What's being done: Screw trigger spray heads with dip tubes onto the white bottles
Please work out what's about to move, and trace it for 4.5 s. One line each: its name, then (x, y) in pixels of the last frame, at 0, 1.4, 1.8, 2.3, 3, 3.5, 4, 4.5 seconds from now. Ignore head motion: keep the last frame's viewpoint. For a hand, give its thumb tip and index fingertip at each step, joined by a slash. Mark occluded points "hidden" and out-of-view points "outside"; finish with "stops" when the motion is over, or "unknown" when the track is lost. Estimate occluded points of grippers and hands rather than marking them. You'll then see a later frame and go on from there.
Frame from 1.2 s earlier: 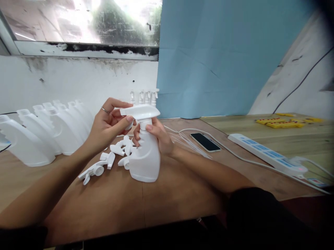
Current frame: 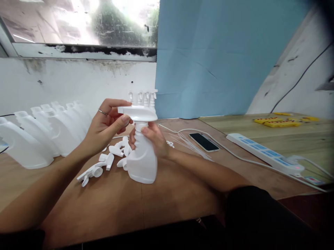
right hand: (142, 128)/(135, 123) (143, 126)/(135, 126) (144, 126)/(137, 123) (145, 124)/(136, 125) (143, 129)/(137, 126) (145, 127)/(138, 131) (145, 128)/(135, 130) (146, 130)/(136, 138)

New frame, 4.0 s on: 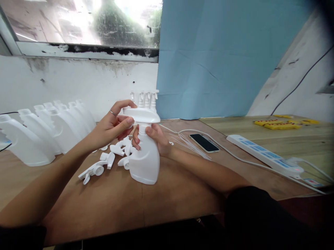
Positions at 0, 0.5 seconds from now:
right hand: (147, 127)/(137, 129) (148, 129)/(138, 137)

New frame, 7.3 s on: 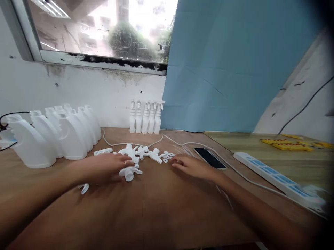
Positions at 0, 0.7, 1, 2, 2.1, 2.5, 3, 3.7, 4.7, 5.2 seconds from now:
white trigger spray head: hidden (147, 182) (150, 184) (147, 188) (148, 187) (148, 187) (147, 187) (152, 186) stops
small white gasket ring: hidden (162, 175) (153, 173) (149, 182) (148, 182) hidden hidden hidden hidden hidden
thin translucent dip tube: hidden hidden hidden hidden hidden hidden hidden hidden (206, 153) (179, 133)
right hand: (174, 164)/(171, 166) (161, 176)/(159, 173) (157, 173)/(152, 174) (155, 194)/(147, 188) (155, 194)/(147, 188) (155, 193)/(149, 189) (155, 194)/(150, 190) (168, 165)/(164, 162) (205, 134)/(201, 130) (162, 157)/(160, 162)

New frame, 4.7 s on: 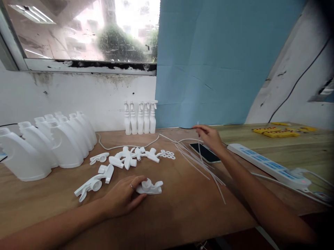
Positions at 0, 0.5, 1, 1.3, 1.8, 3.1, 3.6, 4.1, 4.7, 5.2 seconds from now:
white trigger spray head: (150, 187) (150, 186) (149, 186) (149, 187) (148, 187) (184, 129) (194, 126) (196, 127) (199, 127) (158, 119)
white plastic bottle: (25, 158) (25, 158) (25, 158) (25, 158) (25, 158) hidden (108, 136) (110, 139) (107, 143) (131, 155)
thin translucent dip tube: (200, 148) (171, 131) (156, 139) (150, 149) (144, 153) (163, 126) (166, 121) (162, 126) (163, 125) hidden
right hand: (198, 130)/(194, 126) (157, 157)/(155, 162) (144, 177)/(149, 177) (146, 176)/(150, 180) (144, 179)/(150, 182) (186, 129)/(187, 127) (198, 126)/(197, 124) (199, 125)/(199, 123) (202, 125)/(202, 123) (159, 122)/(157, 118)

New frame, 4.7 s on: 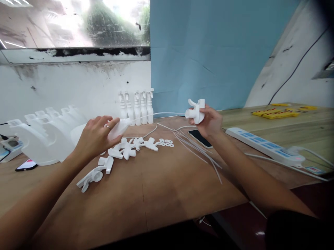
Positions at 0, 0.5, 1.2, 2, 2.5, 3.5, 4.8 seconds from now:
white trigger spray head: (196, 112) (151, 105) (130, 112) (115, 121) (118, 120) (130, 116) (114, 98)
white plastic bottle: (102, 135) (126, 146) (130, 159) (126, 169) (127, 167) (134, 161) (118, 116)
left hand: (120, 133)/(119, 122) (142, 143)/(134, 127) (128, 118)/(124, 109) (114, 122)/(105, 121) (116, 122)/(109, 121) (116, 154)/(118, 154) (121, 117)/(117, 118)
right hand: (199, 110)/(200, 108) (153, 109)/(151, 105) (129, 114)/(127, 113) (115, 141)/(116, 129) (119, 136)/(119, 136) (126, 146)/(125, 138) (201, 142)/(200, 139)

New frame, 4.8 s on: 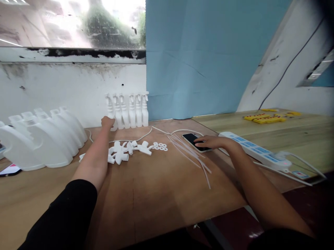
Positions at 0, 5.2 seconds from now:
left hand: (115, 120)/(112, 120) (112, 204)/(120, 198)
right hand: (194, 146)/(194, 143) (207, 135)/(197, 138)

